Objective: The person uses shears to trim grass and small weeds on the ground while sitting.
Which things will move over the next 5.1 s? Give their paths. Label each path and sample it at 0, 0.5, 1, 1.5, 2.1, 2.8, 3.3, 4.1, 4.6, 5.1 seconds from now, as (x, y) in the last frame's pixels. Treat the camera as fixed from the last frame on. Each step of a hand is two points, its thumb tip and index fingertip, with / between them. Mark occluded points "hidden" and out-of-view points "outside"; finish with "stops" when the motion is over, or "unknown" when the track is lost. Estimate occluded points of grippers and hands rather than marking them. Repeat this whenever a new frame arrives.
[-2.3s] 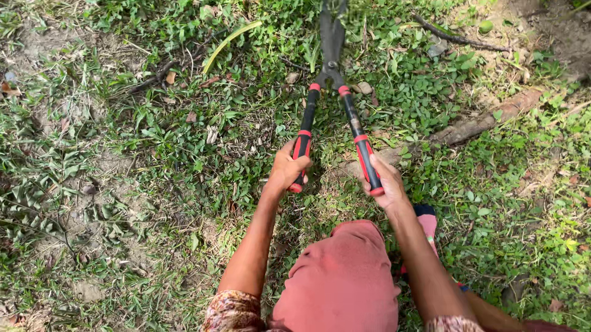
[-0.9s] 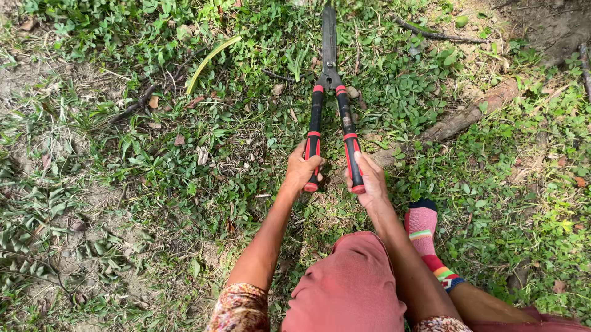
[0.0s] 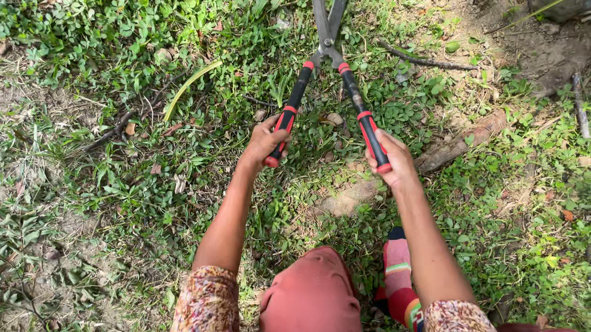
hedge shears with red and black handles: (328, 50) (349, 30) (329, 45) (436, 42) (230, 150) (299, 105) (298, 96) (300, 67) (271, 88) (267, 88)
long curved yellow-green leaf: (187, 84) (187, 84) (187, 84) (187, 84) (176, 91) (320, 10) stops
left hand: (288, 137)/(287, 117) (299, 125)/(298, 113) (347, 135)/(333, 128) (400, 143)/(391, 126) (296, 220)/(281, 208) (316, 202)/(300, 180) (337, 180)/(317, 164) (316, 164)/(296, 146) (315, 175)/(295, 162) (306, 184)/(285, 168)
right hand: (379, 131)/(371, 133) (431, 102)/(417, 106) (402, 104)/(387, 105) (462, 140)/(450, 139) (320, 179)/(306, 164) (388, 155)/(376, 143) (361, 164)/(353, 150) (381, 123)/(369, 115) (356, 135)/(343, 125) (360, 135)/(346, 126)

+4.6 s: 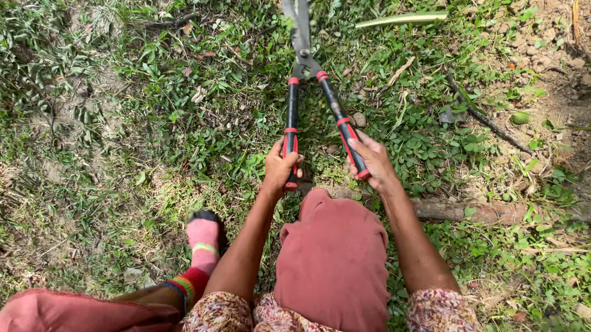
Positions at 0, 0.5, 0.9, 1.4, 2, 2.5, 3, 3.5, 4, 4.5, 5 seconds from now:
hedge shears with red and black handles: (305, 60) (298, 57) (291, 49) (289, 42) (304, 29) outside (312, 5) outside outside outside outside
left hand: (299, 157)/(292, 138) (284, 157)/(278, 136) (268, 134)/(270, 122) (268, 125)/(270, 109) (266, 108)/(270, 95) (293, 83)/(291, 71) (304, 101)/(303, 85) (271, 61)/(273, 47) (264, 46)/(268, 45) (272, 77)/(268, 76) (323, 70)/(322, 64)
right hand: (353, 143)/(352, 131) (353, 143)/(351, 131) (362, 111)/(356, 110) (359, 104)/(353, 106) (375, 98)/(368, 103) (360, 61)/(359, 73) (330, 109)/(331, 110) (279, 48)/(293, 48) (259, 29)/(277, 24) (288, 63)/(296, 68) (369, 78)/(369, 85)

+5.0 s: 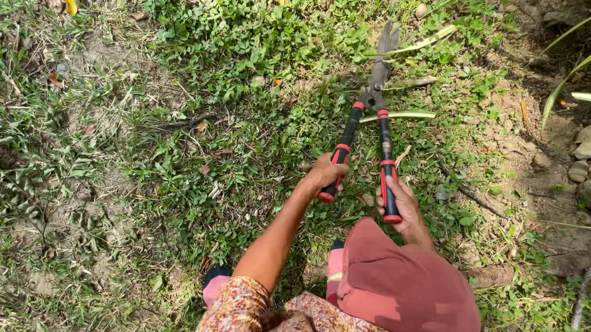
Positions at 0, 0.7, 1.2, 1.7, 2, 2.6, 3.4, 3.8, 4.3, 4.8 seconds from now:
hedge shears with red and black handles: (376, 94) (358, 100) (355, 93) (336, 90) (321, 93) (332, 101) (354, 82) (362, 79) (358, 79) (386, 86)
left hand: (346, 172)/(341, 163) (351, 182)/(346, 180) (348, 176)/(341, 170) (319, 169)/(313, 164) (312, 177)/(308, 169) (313, 181)/(309, 175) (322, 161)/(319, 157) (356, 153)/(351, 153) (327, 153)/(323, 151) (337, 161)/(333, 156)
right hand: (388, 179)/(384, 179) (383, 181)/(376, 178) (378, 174)/(372, 169) (384, 159)/(375, 160) (374, 165)/(364, 163) (374, 177)/(364, 173) (398, 161)/(387, 162) (393, 149)/(385, 149) (401, 151)/(391, 149) (421, 169)/(411, 165)

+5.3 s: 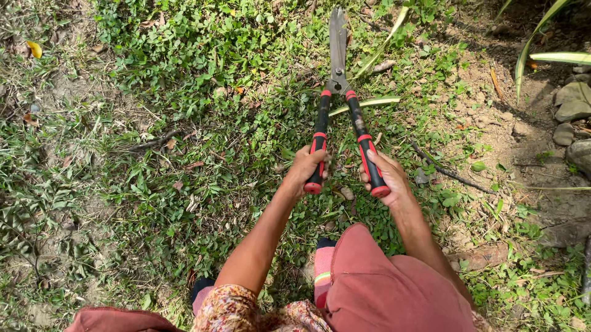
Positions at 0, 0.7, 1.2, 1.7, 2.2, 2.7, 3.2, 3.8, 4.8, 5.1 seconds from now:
hedge shears with red and black handles: (338, 79) (270, 128) (257, 110) (240, 88) (237, 83) (203, 119) (291, 110) (270, 150) (228, 131) (206, 115)
left hand: (326, 154)/(323, 153) (268, 218)/(263, 214) (280, 193)/(274, 189) (273, 162)/(267, 161) (262, 156)/(257, 153) (247, 196)/(238, 194) (277, 204)/(272, 196) (264, 250)/(262, 241) (238, 228)/(236, 220) (234, 193)/(230, 190)
right hand: (372, 155)/(366, 154) (355, 181)/(347, 175) (315, 177)/(311, 173) (292, 150)/(290, 147) (288, 139)/(287, 137) (284, 166)/(279, 167) (348, 194)/(345, 186) (329, 202)/(326, 190) (312, 183)/(306, 172) (275, 162)/(272, 159)

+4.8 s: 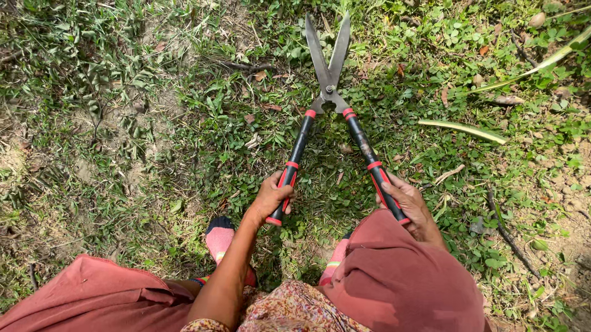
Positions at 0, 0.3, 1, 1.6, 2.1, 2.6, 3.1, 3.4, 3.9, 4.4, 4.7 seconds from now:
hedge shears with red and black handles: (330, 95) (318, 68) (344, 61) (338, 65) (314, 51) (265, 57) (252, 51) (258, 51) (268, 49) (272, 39) (278, 38)
left hand: (294, 190)/(293, 181) (305, 156)/(300, 150) (331, 146)/(327, 142) (333, 154)/(328, 149) (248, 104)/(245, 110) (218, 144)/(218, 138) (207, 129)/(208, 125) (251, 143)/(247, 136) (232, 139)/(232, 132) (242, 127)/(243, 119) (232, 114)/(232, 109)
right hand: (385, 184)/(380, 170) (362, 147)/(355, 141) (364, 146)/(359, 140) (363, 153)/(359, 145) (411, 119)/(398, 125) (333, 139)/(330, 133) (308, 134)/(307, 134) (294, 139)/(294, 137) (300, 143)/(300, 139) (292, 129)/(295, 124) (309, 127)/(311, 124)

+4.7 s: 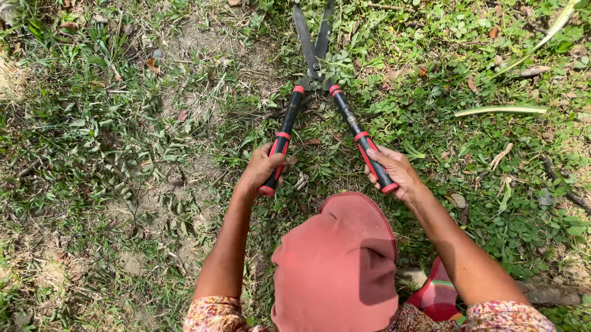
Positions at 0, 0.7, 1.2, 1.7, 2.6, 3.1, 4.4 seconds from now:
hedge shears with red and black handles: (316, 74) (326, 39) (328, 20) (340, 33) (351, 26) (393, 67) (373, 30)
left hand: (288, 160)/(282, 154) (323, 129)/(315, 124) (321, 105)/(313, 103) (336, 118)/(324, 111) (346, 110)/(336, 105) (351, 152)/(349, 140) (337, 114)/(334, 108)
right hand: (371, 151)/(365, 147) (347, 125)/(345, 122) (354, 99)/(351, 100) (376, 120)/(369, 113) (392, 106)/(385, 109) (426, 160)/(417, 154) (409, 114)/(403, 110)

